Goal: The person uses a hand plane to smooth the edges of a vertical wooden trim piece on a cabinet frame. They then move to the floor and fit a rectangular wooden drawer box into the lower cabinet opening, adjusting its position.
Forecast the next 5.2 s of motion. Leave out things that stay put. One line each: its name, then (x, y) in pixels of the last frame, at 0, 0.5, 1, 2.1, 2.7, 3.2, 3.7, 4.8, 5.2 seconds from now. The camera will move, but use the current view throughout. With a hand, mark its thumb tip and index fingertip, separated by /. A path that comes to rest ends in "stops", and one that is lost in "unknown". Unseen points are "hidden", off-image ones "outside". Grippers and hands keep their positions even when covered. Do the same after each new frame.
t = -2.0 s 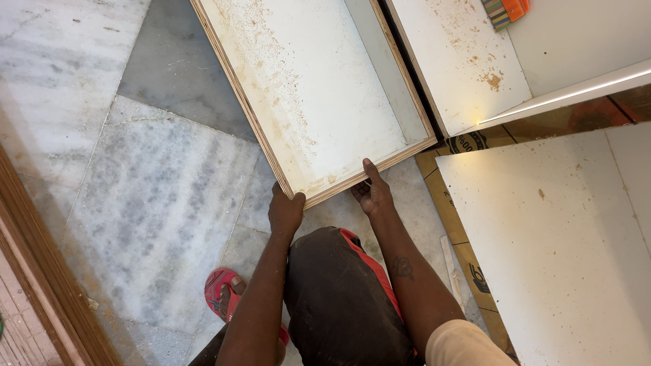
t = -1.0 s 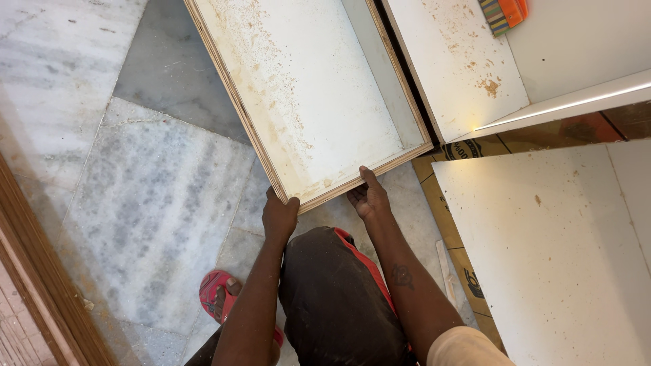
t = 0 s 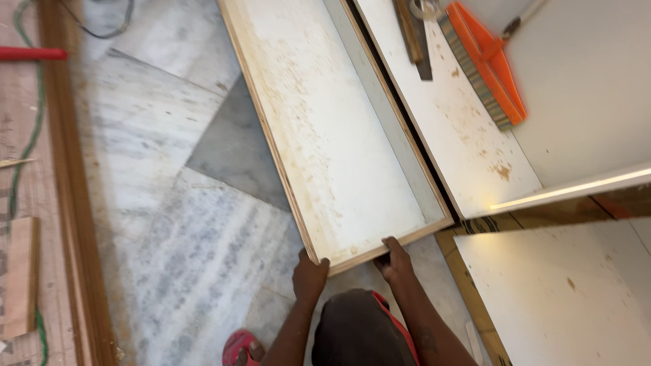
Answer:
rectangular wooden drawer box: (320, 112) (325, 103) (328, 108) (335, 123) (305, 140) (316, 108) (303, 131) (254, 166) (260, 164)
left hand: (326, 259)/(304, 248) (322, 263)/(305, 251) (323, 263)/(306, 252) (333, 258)/(315, 245) (276, 262)/(263, 250) (311, 264)/(295, 251) (302, 275)/(286, 262) (244, 299)/(234, 290) (246, 295)/(218, 283)
right hand: (385, 238)/(383, 239) (379, 237)/(382, 240) (380, 238)/(383, 239) (389, 234)/(392, 232) (338, 245)/(342, 244) (369, 241)/(372, 240) (360, 247)/(363, 248) (322, 283)/(323, 282) (400, 259)/(398, 241)

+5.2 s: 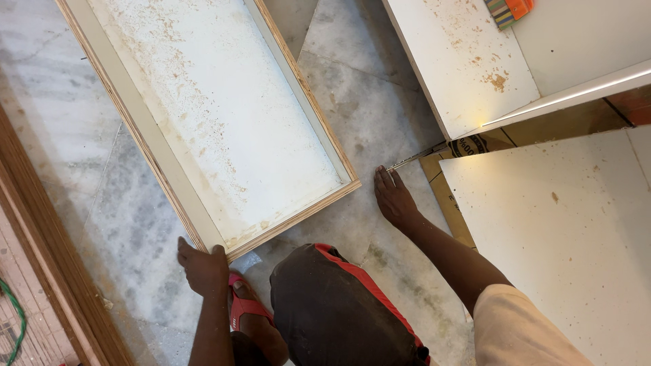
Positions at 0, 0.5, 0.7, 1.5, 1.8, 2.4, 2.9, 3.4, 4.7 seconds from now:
rectangular wooden drawer box: (209, 102) (199, 104) (202, 110) (194, 83) (196, 85) (187, 80) (190, 94) (195, 86) (203, 107)
metal drawer slide rail: (415, 158) (432, 146) (433, 145) (439, 147) (434, 150) stops
left hand: (216, 249)/(183, 239) (297, 213)/(290, 214) (302, 215)/(289, 217) (303, 225)/(287, 221) (302, 225)/(286, 223) (263, 251)/(252, 248) (259, 253)/(244, 248) (265, 250)/(253, 238) (266, 247)/(256, 240)
right hand: (380, 195)/(378, 176) (404, 178)/(407, 161) (407, 175)/(412, 158) (416, 172)/(423, 163) (375, 159)/(379, 148) (264, 219)/(278, 220) (255, 219)/(272, 217) (255, 217)/(271, 213) (261, 218)/(280, 217)

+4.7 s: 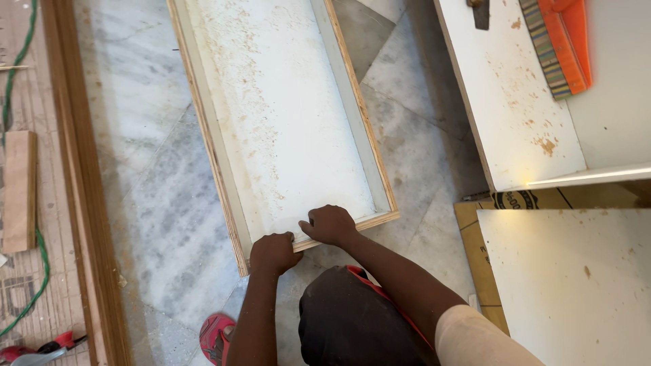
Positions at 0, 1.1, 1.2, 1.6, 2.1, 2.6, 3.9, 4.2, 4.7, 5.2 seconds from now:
rectangular wooden drawer box: (275, 110) (273, 109) (272, 107) (274, 115) (290, 143) (295, 155) (278, 111) (276, 107) (272, 104) (258, 82)
left hand: (299, 255)/(290, 246) (303, 255)/(282, 256) (302, 253)/(280, 255) (297, 257)/(279, 250) (228, 257)/(224, 255) (241, 257)/(231, 252) (239, 219)/(228, 224) (242, 223)/(234, 238) (236, 223)/(227, 233) (235, 224)/(225, 231)

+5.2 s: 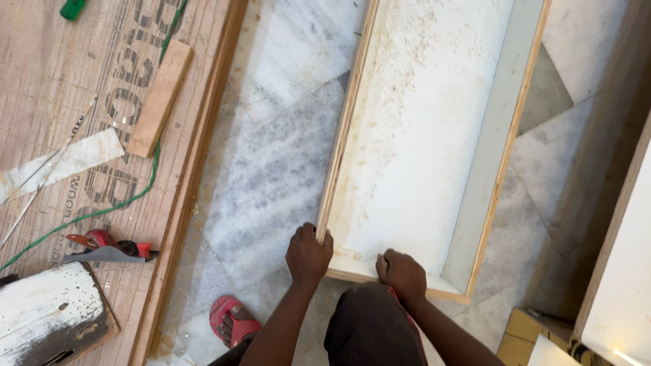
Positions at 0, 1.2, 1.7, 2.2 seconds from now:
rectangular wooden drawer box: (432, 127) (394, 156) (416, 131) (416, 131)
metal hand plane with red handles: (109, 250) (109, 250) (99, 260) hidden
left hand: (327, 234)/(314, 235) (314, 249)/(298, 227) (142, 263)/(143, 260) unknown
right hand: (381, 258)/(388, 267) (378, 252)/(384, 261) (341, 294)/(351, 280) outside

